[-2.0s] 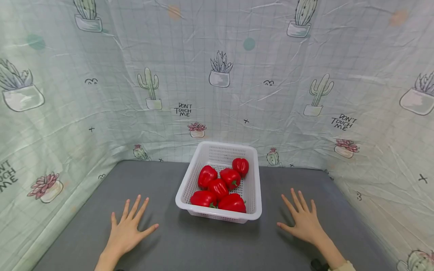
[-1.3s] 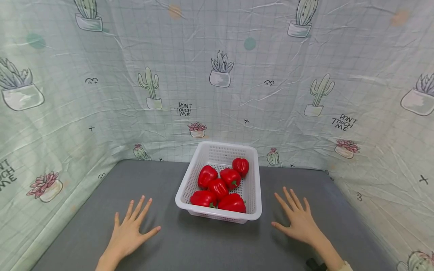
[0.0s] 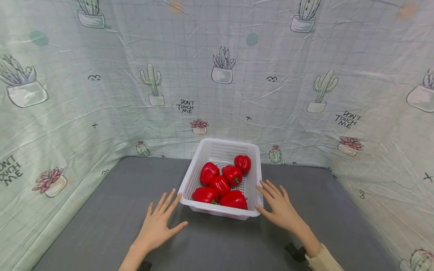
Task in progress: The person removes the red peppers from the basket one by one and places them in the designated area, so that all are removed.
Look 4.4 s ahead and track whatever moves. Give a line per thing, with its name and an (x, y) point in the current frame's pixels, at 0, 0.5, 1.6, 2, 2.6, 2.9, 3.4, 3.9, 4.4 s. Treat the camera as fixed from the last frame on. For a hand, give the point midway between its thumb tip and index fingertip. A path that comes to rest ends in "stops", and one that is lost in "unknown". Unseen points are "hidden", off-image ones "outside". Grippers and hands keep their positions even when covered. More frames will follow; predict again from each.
left hand: (183, 209) (193, 202) (194, 193) (194, 194) (195, 187) (195, 187) unknown
right hand: (255, 198) (248, 194) (235, 198) (233, 199) (233, 201) (234, 201) (234, 200) (233, 198) (234, 193)

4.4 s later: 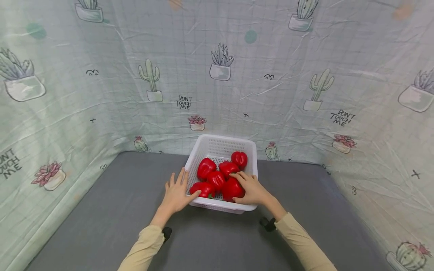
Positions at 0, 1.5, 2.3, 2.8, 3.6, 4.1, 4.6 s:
red bell pepper: (233, 189) (261, 182) (275, 176) (278, 173) stops
right hand: (231, 188) (256, 181) (270, 173) (274, 170) (272, 167) (272, 170) (272, 171)

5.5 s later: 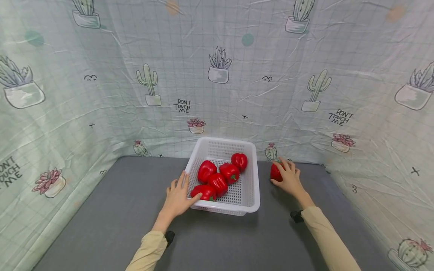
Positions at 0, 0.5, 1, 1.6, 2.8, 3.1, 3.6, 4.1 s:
right hand: (271, 171) (261, 170) (243, 175) (233, 175) (229, 177) (229, 177) (230, 179) (230, 182)

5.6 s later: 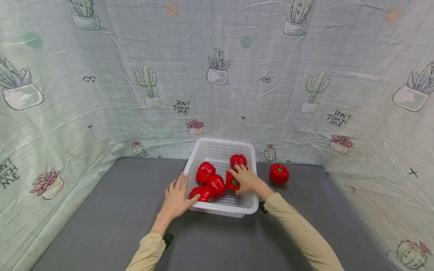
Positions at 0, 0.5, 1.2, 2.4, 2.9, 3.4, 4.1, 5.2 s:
red bell pepper: (233, 181) (233, 176) (239, 175) (257, 173) (273, 173) (291, 172) (300, 172) (300, 170)
right hand: (230, 183) (228, 181) (234, 178) (255, 173) (271, 173) (289, 172) (300, 173) (299, 169)

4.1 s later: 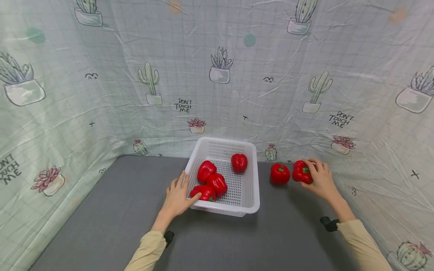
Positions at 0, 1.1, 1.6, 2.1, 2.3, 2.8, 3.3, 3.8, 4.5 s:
right hand: (302, 173) (300, 170) (298, 173) (296, 176) (296, 176) (297, 175) (296, 175) (292, 170) (276, 162)

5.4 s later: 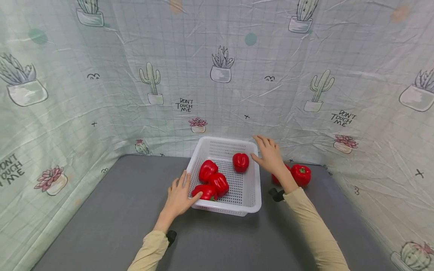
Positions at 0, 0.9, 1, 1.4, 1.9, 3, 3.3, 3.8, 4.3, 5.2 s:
right hand: (251, 146) (234, 145) (234, 146) (234, 150) (233, 154) (234, 158) (234, 160) (231, 163) (229, 164) (227, 164)

